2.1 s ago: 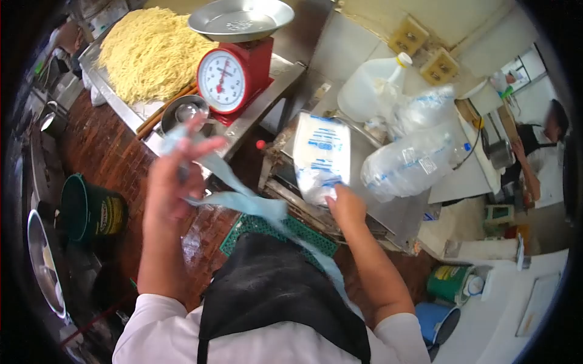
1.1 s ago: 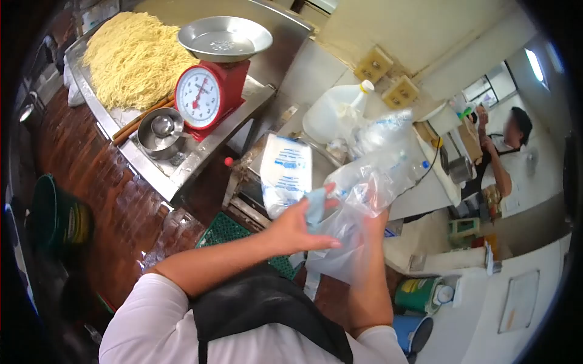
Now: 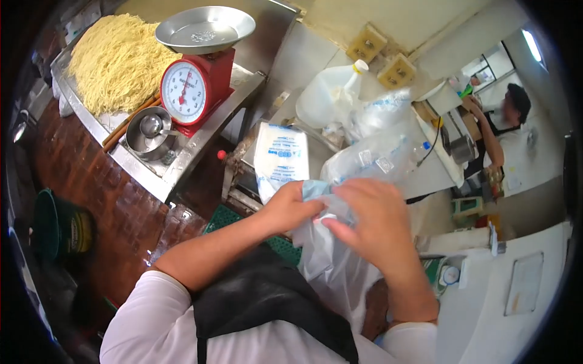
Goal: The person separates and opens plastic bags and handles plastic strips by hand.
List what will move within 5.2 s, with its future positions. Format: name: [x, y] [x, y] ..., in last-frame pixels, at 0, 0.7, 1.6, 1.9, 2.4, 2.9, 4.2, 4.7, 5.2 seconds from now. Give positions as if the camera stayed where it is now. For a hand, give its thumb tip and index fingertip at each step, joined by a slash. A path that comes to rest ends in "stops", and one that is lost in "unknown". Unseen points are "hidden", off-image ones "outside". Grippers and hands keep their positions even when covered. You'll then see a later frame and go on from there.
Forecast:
light blue strip with white label: [315, 190] [316, 201] [315, 204] [315, 202] [315, 204] [314, 204] [301, 197] [300, 203] [304, 204]
clear plastic bag: [335, 259] [340, 266] [353, 265] [354, 264] [355, 268] [349, 271] [337, 260] [344, 262] [339, 262]
left hand: [324, 204]/[325, 208] [325, 221]/[327, 215] [322, 226]/[320, 221] [325, 224]/[322, 220] [321, 229]/[323, 222] [326, 228]/[330, 221] [309, 213]/[312, 209] [310, 222]/[312, 217] [316, 214]/[317, 216]
right hand: [345, 205]/[348, 187] [339, 216]/[340, 205] [341, 213]/[344, 211] [339, 219]/[345, 217] [339, 220]/[347, 217] [334, 214]/[345, 214] [331, 209]/[333, 203] [326, 214]/[330, 218] [336, 218]/[348, 212]

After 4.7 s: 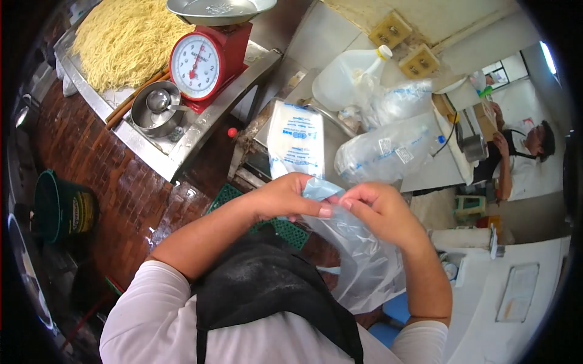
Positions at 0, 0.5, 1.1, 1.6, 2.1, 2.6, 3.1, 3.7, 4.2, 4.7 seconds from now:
light blue strip with white label: [320, 189] [325, 190] [331, 194] [330, 194] [333, 194] [333, 202] [332, 195] [308, 207] [270, 164] [249, 163]
clear plastic bag: [363, 255] [358, 255] [401, 233] [396, 238] [398, 242] [407, 234] [370, 244] [360, 230] [356, 232] [342, 232]
left hand: [330, 210]/[331, 204] [337, 203]/[336, 204] [346, 206]/[346, 207] [345, 207]/[344, 208] [346, 206]/[347, 210] [345, 219]/[351, 216] [340, 211]/[344, 209] [297, 158]/[298, 158] [262, 165]/[268, 164] [245, 166]/[250, 165]
right hand: [348, 203]/[350, 207] [361, 209]/[374, 204] [363, 209]/[364, 208] [353, 213]/[356, 213] [357, 212]/[359, 208] [371, 203]/[375, 202] [381, 197]/[390, 207] [386, 262]/[379, 257] [427, 243]/[418, 242] [428, 234]/[418, 233]

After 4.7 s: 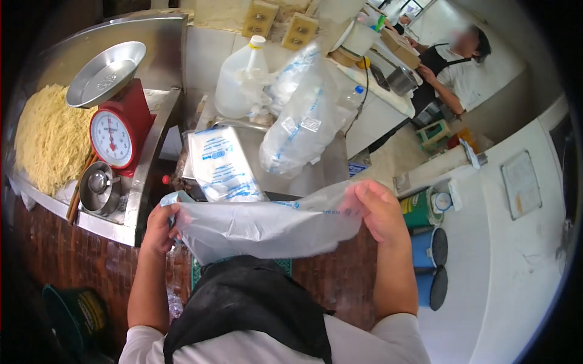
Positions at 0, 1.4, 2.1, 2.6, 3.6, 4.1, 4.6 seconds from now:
light blue strip with white label: [177, 202] outside hidden hidden [92, 358] [127, 322] [172, 303]
clear plastic bag: [271, 226] outside hidden hidden [83, 353] [133, 317] [198, 286]
left hand: [173, 206]/[179, 203] outside unknown
right hand: [359, 188]/[348, 193] outside/[102, 361] [70, 325]/[70, 325] unknown

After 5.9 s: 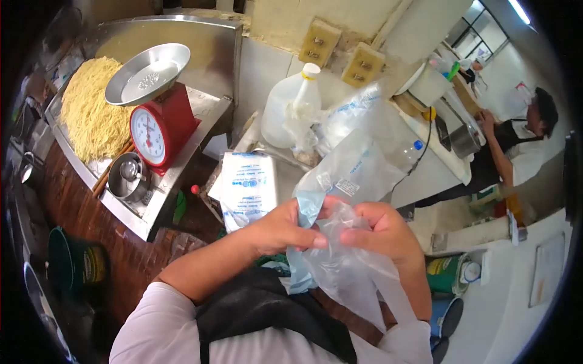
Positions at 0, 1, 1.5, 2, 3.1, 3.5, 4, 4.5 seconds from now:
light blue strip with white label: [305, 223] [318, 228] [299, 247] [310, 237] [260, 251] [233, 258] [238, 249] [248, 267]
clear plastic bag: [351, 266] [385, 227] [404, 252] [349, 181] [325, 187] stops
left hand: [326, 241]/[341, 210] [342, 226]/[346, 221] [299, 236]/[320, 221] [303, 190]/[302, 197] [252, 243]/[266, 254] [232, 223]/[244, 225] [225, 230]/[249, 228] [240, 245]/[249, 246]
right hand: [345, 239]/[344, 231] [377, 195]/[381, 179] [456, 204]/[429, 190] [352, 185]/[357, 171] [343, 235]/[346, 228] [242, 283]/[246, 267] [249, 273]/[250, 268] [255, 271]/[266, 259]

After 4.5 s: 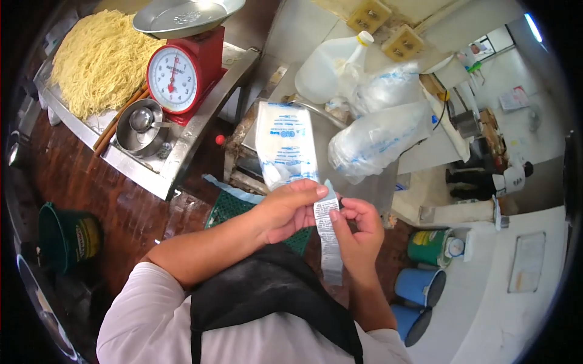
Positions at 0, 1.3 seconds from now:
light blue strip with white label: [327, 211] [342, 214]
left hand: [326, 188]/[329, 190] [349, 200]/[335, 202]
right hand: [333, 215]/[344, 202] [354, 220]/[369, 206]

